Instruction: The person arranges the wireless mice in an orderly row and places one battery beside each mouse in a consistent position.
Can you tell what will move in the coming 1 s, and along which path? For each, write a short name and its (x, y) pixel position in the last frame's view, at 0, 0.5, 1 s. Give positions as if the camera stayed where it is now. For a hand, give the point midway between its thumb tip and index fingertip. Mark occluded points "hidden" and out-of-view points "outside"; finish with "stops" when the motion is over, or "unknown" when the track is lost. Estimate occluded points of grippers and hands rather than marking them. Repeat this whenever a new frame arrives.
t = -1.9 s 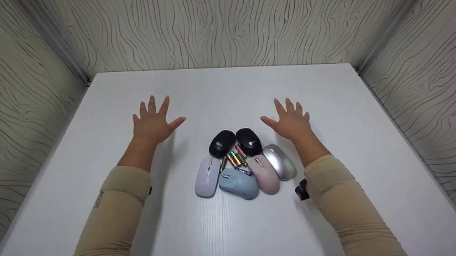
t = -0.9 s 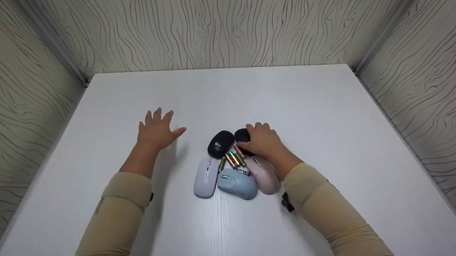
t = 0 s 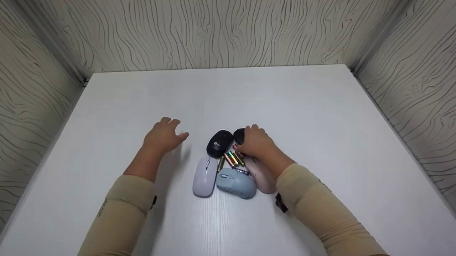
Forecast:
black wireless mouse: (245, 141) (245, 139) (255, 128)
left hand: (188, 134) (190, 133) (202, 128)
right hand: (247, 145) (248, 146) (259, 134)

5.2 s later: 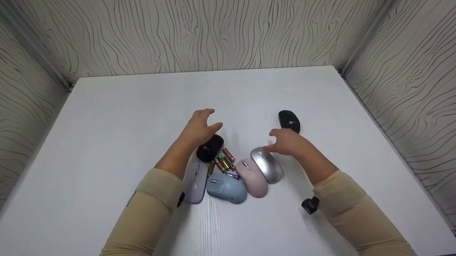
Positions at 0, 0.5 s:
right hand: (273, 147) (269, 165)

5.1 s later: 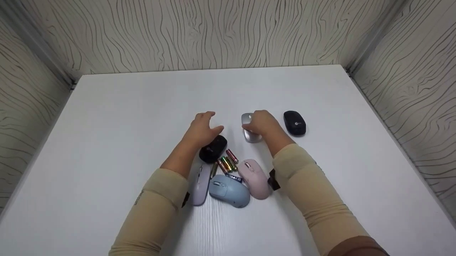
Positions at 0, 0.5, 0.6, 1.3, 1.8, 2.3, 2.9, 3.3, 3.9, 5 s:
black wireless mouse: (213, 149) (213, 149) (213, 149) (213, 149) (215, 148) (215, 147) (205, 140) (198, 133) (195, 132) (194, 132)
right hand: (254, 130) (263, 121) (265, 121) (271, 130) (274, 136) (274, 139) (258, 127) (245, 122) (240, 124) (242, 127)

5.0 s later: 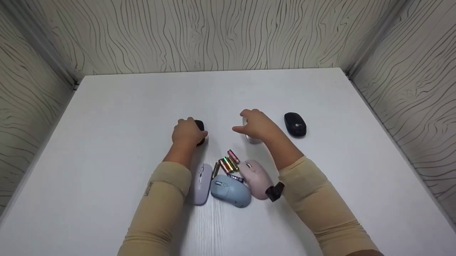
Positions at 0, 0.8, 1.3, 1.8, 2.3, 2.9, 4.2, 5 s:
pink wireless mouse: (255, 179) (255, 179) (255, 179) (255, 179) (259, 176) (285, 161) (311, 158) (310, 159)
left hand: (204, 134) (206, 137) (220, 146) (224, 151) (228, 151) (242, 147) (276, 155) (269, 153)
right hand: (243, 128) (252, 148) (254, 167) (254, 179) (260, 175) (287, 157) (311, 154) (308, 148)

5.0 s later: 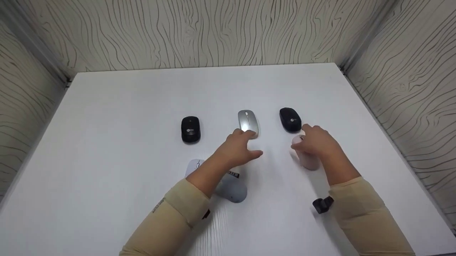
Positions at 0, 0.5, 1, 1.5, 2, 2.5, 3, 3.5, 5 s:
light blue wireless mouse: (229, 188) (229, 188) (229, 188) (229, 188) (229, 188) (229, 188) (227, 186) (231, 181) (258, 158)
left hand: (265, 149) (249, 143) (232, 142) (224, 146) (218, 146) (217, 147) (216, 147) (218, 144) (243, 149)
right hand: (304, 142) (290, 139) (273, 141) (262, 148) (240, 168) (229, 188) (228, 192) (232, 185) (260, 159)

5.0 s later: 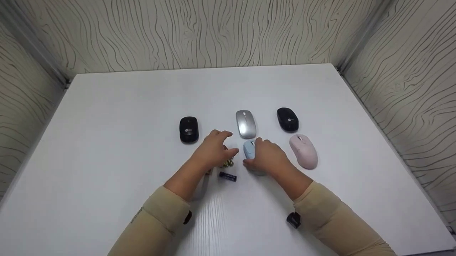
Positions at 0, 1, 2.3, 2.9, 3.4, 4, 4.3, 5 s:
lavender wireless mouse: (196, 183) (196, 183) (193, 178) (190, 167) stops
left hand: (241, 148) (228, 146) (207, 177) (201, 165) (201, 160) stops
right hand: (257, 158) (254, 154) (240, 155) (235, 152) (230, 154) (228, 160) (229, 162) (226, 163)

